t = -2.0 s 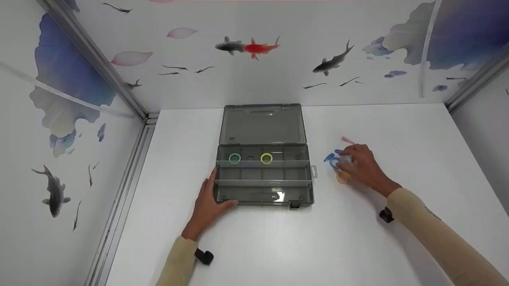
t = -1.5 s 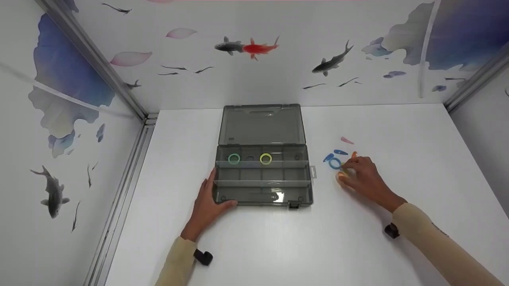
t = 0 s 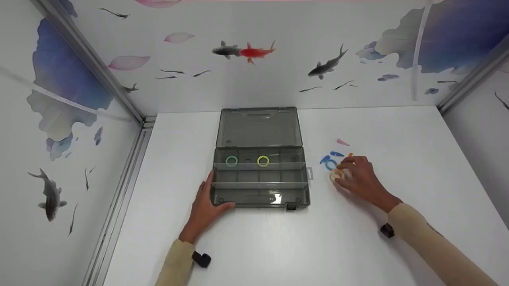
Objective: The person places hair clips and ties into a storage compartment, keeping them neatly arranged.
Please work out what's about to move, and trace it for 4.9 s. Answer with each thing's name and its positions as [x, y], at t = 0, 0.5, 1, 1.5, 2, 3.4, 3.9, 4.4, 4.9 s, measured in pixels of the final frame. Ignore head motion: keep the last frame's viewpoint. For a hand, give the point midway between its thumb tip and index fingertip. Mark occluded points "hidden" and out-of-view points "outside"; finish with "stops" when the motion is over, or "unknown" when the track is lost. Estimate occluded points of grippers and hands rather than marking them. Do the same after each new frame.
orange hair tie: [336, 175] [331, 165] [321, 157] [308, 153] [298, 152] [295, 158] stops
right hand: [339, 176] [333, 168] [323, 160] [309, 156] [300, 155] [303, 156] [323, 159] [341, 165] [351, 172]

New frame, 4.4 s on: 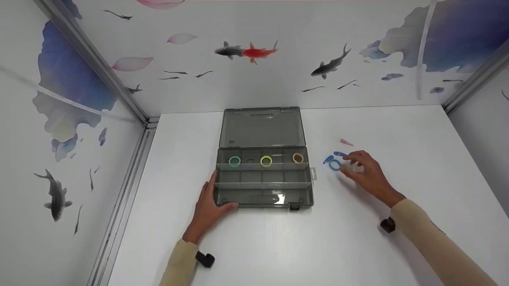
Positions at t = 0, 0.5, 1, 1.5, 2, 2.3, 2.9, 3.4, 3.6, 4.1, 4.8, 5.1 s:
orange hair tie: hidden [360, 177] [360, 177] [359, 177] [360, 177] [360, 178] [360, 175] [355, 173] [351, 170] [337, 162] [318, 154] [309, 153]
right hand: [344, 165] [355, 172] [358, 173] [360, 177] [359, 177] [360, 178] [360, 177] [357, 173] [353, 172] [339, 164] [319, 158] [311, 156]

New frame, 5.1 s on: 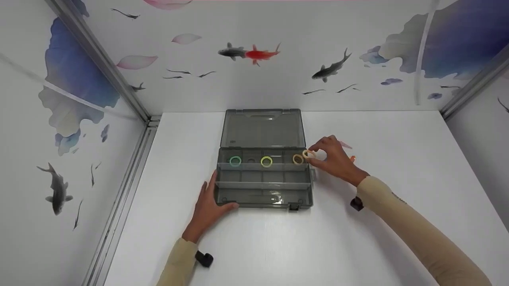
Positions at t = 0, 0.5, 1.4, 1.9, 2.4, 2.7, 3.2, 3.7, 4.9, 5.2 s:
orange hair tie: [309, 154] [298, 155] [290, 153] [287, 153] [287, 159] stops
right hand: [310, 158] [299, 158] [291, 157] [289, 157] [291, 156] [301, 155] [321, 160] [336, 167] stops

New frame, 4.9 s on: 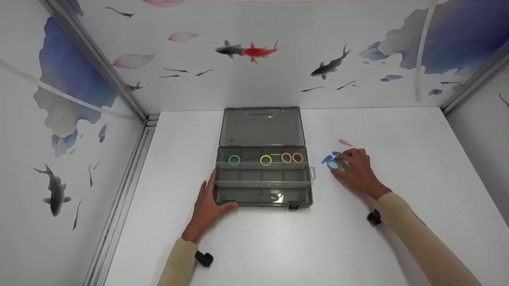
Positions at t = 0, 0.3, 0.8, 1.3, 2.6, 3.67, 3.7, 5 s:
blue hair tie: [332, 164] [332, 161] [324, 154] [310, 151] [282, 154] [275, 154] [276, 154] [277, 162]
right hand: [336, 167] [335, 164] [328, 158] [312, 154] [285, 156] [279, 157] [279, 157] [306, 156]

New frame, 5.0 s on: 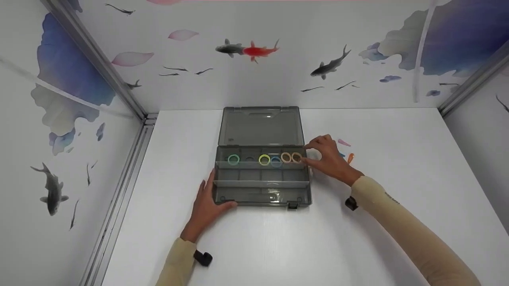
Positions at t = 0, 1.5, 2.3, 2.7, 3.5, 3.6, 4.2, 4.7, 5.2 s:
blue hair clip: [342, 155] [339, 154] [338, 154] [338, 155] [323, 152] [320, 152] [302, 155] [292, 158] [278, 160]
right hand: [305, 156] [339, 156] [339, 157] [338, 157] [325, 155] [323, 155] [305, 159] [295, 160] [282, 162]

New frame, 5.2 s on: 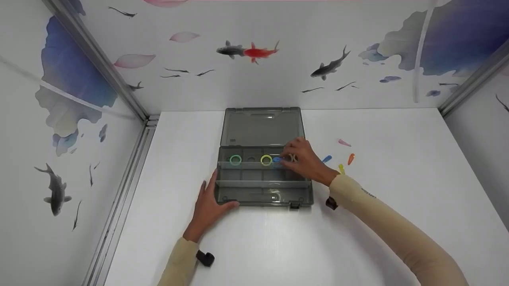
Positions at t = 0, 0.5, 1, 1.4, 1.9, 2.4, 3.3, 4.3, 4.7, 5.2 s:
blue hair clip: [279, 160] [267, 164] [257, 167] [251, 167] [241, 168] [235, 169] hidden [235, 175] stops
right hand: [283, 162] [271, 166] [263, 169] [257, 169] [246, 170] [239, 170] [238, 170] [275, 157] [288, 156] [307, 156]

